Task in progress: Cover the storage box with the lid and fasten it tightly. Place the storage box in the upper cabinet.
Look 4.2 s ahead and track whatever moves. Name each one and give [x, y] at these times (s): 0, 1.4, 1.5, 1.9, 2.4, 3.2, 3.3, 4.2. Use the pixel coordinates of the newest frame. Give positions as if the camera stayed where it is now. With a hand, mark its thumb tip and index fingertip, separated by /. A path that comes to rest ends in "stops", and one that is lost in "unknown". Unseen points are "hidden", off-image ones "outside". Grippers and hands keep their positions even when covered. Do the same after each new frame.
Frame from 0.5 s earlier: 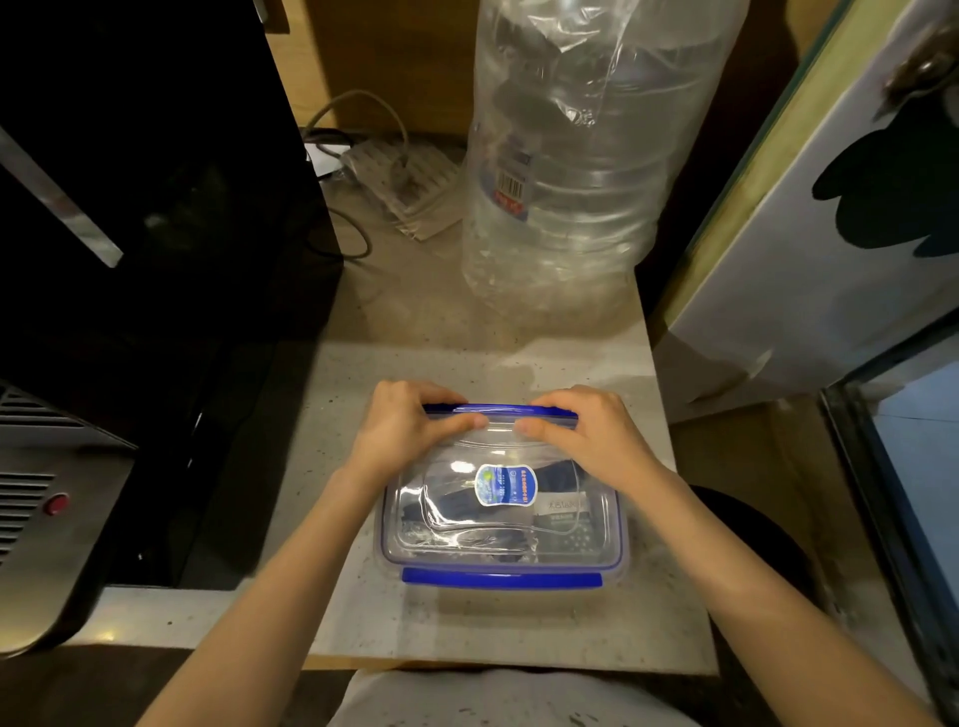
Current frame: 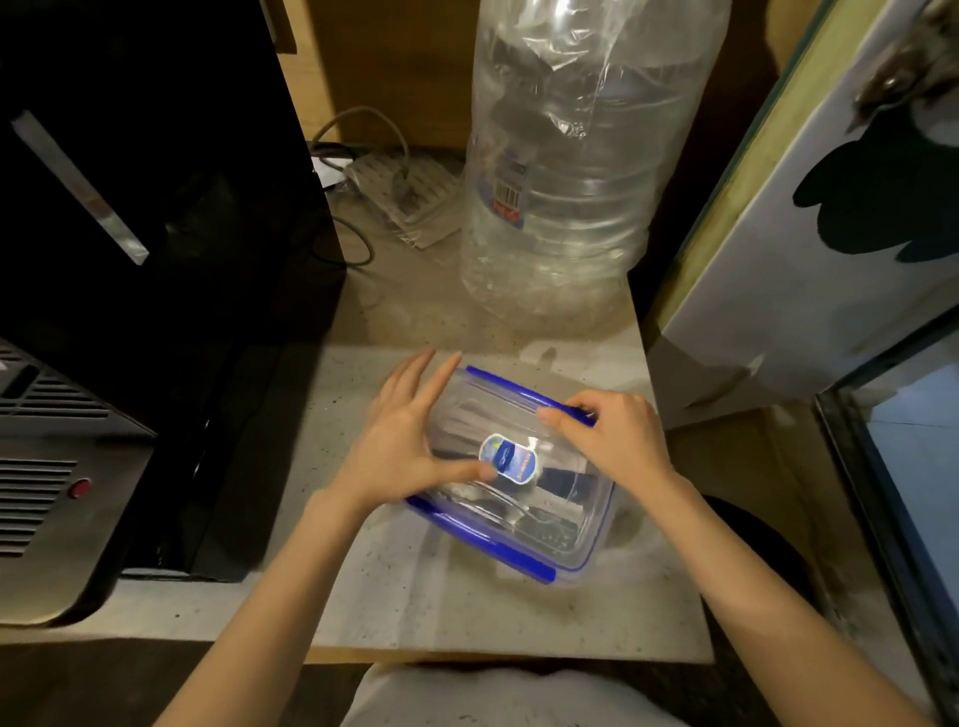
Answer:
clear plastic storage box with blue-latched lid: [506, 474] [550, 120] outside hidden hidden hidden hidden hidden
left hand: [499, 472]/[461, 349] [492, 280]/[365, 7] [513, 127]/outside unknown
right hand: [541, 406]/[560, 411] [748, 97]/[735, 8] outside unknown

